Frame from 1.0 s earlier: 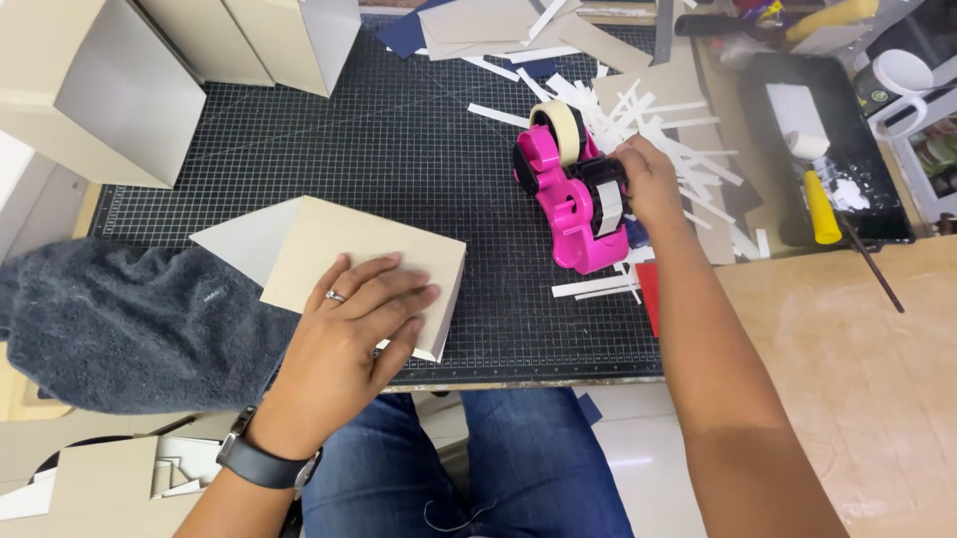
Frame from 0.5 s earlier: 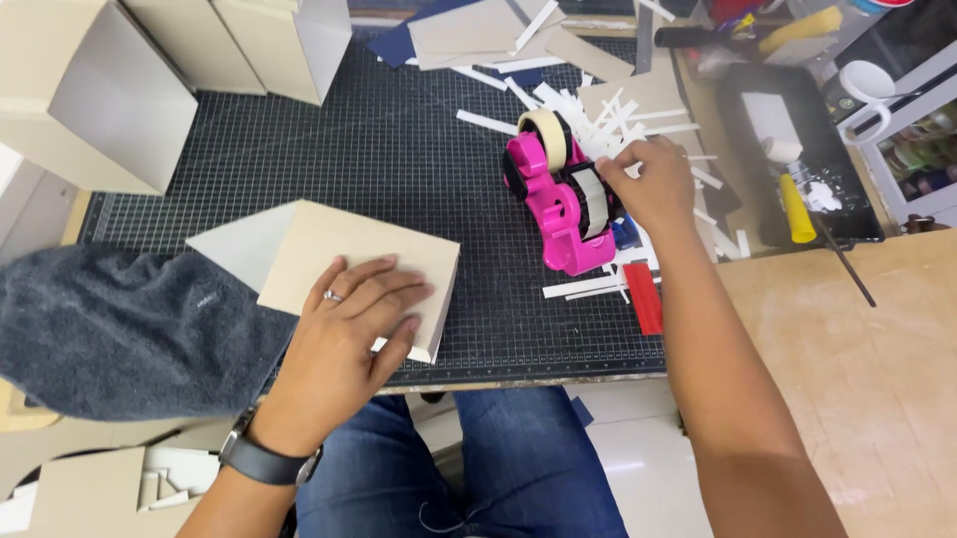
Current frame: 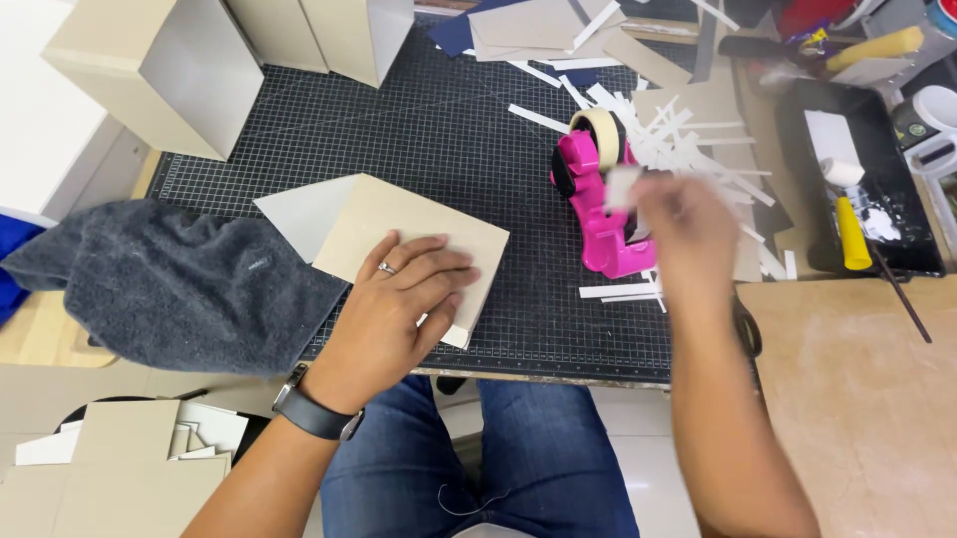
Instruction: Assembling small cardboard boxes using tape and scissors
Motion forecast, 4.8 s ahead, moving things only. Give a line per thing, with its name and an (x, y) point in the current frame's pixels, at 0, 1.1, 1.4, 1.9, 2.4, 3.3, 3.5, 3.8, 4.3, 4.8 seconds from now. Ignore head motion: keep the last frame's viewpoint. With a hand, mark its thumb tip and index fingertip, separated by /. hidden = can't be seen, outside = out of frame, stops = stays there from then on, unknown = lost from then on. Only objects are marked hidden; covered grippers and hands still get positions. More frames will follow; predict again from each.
short piece of masking tape: (622, 188) (481, 308) (480, 308) (482, 310) (480, 314) (475, 314) (474, 314) (470, 315) (471, 312) (476, 310)
left hand: (454, 303)/(480, 280) (468, 311)/(479, 279) (472, 302)/(478, 280) (471, 338)/(484, 279) (453, 318)/(483, 282) (446, 320)/(479, 283) (447, 320)/(479, 284) (449, 323)/(475, 282) (456, 317)/(481, 280) (470, 285)/(490, 242)
right hand: (631, 196)/(632, 200) (504, 325)/(493, 319) (503, 324)/(494, 316) (494, 313)/(491, 315) (489, 312)/(487, 327) (488, 307)/(501, 305) (493, 297)/(508, 298) (466, 334)/(501, 313) (481, 306)/(516, 280) (703, 202)/(713, 204)

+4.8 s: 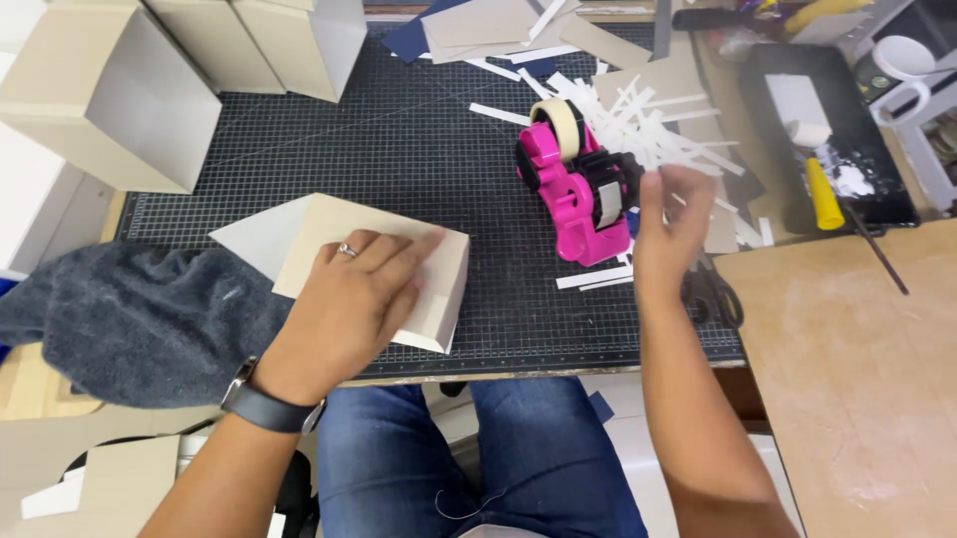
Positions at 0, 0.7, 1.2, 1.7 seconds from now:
short piece of masking tape: (609, 199) (609, 198) (478, 251) (467, 249)
left hand: (424, 291)/(441, 246) (423, 267)/(449, 234) (429, 258)/(446, 235) (451, 247)/(452, 236)
right hand: (652, 180)/(664, 181) (615, 193)/(625, 189) (504, 261)/(494, 252) (489, 258)/(478, 252)

